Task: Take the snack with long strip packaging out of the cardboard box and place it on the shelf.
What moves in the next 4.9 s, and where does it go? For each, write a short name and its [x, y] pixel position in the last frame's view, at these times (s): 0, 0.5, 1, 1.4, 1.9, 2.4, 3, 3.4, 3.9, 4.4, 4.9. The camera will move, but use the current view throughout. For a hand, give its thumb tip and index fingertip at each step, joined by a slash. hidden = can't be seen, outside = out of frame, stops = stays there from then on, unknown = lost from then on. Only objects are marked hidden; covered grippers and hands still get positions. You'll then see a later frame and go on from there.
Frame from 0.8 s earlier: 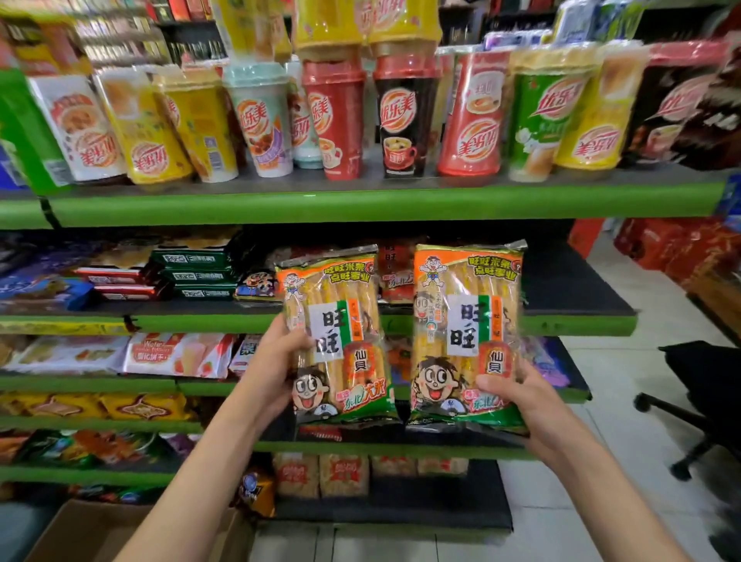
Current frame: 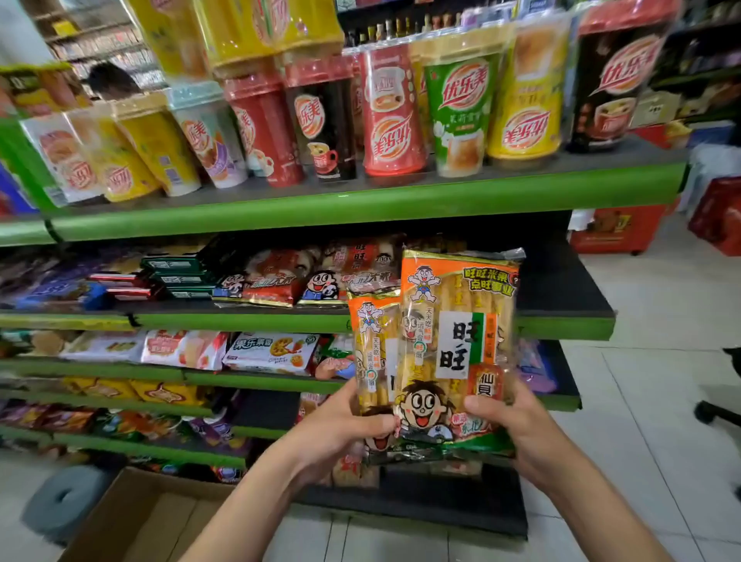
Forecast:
orange and green rice cracker bag: [375, 365] [374, 317] [366, 324] [367, 338] [365, 341] [368, 339] [371, 337] [372, 336] [385, 339] [391, 335] [417, 301]
orange and green rice cracker bag: [456, 351] [512, 314] [495, 325] [486, 335] [486, 337] [490, 337] [496, 337] [495, 338] [499, 340] [552, 299] [528, 267]
left hand: [405, 429]/[393, 377] [369, 371]/[362, 330] [360, 371]/[356, 330] [360, 385]/[355, 340] [356, 391]/[351, 341] [356, 395]/[355, 349] [332, 351]/[358, 342] [322, 351]/[355, 345] [375, 370]/[375, 345] [377, 360]/[379, 346] [400, 314]/[407, 321]
right hand: [458, 408]/[457, 366] [513, 374]/[512, 323] [499, 387]/[497, 341] [492, 398]/[488, 350] [485, 402]/[489, 356] [490, 401]/[492, 356] [574, 339]/[506, 335] [572, 339]/[504, 336] [555, 344]/[503, 345] [577, 325]/[585, 306] [538, 274]/[552, 258]

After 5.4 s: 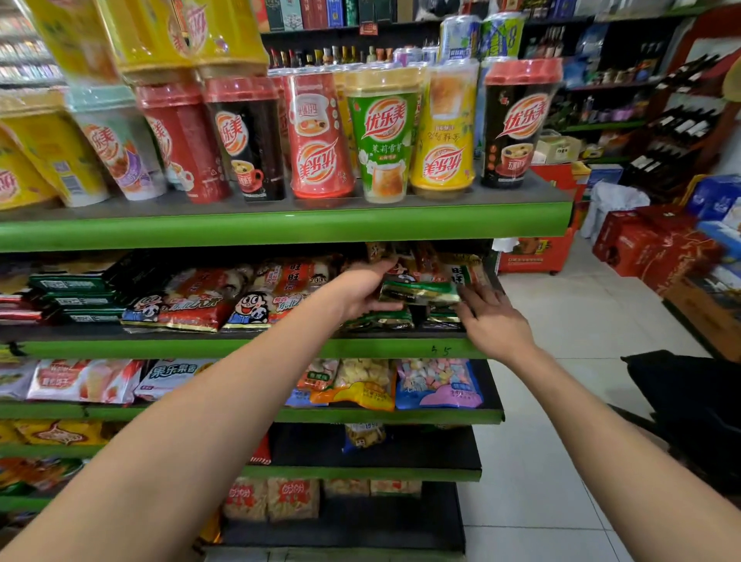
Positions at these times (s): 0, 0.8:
left hand: [397, 261]/[400, 274] [423, 278]/[409, 262]

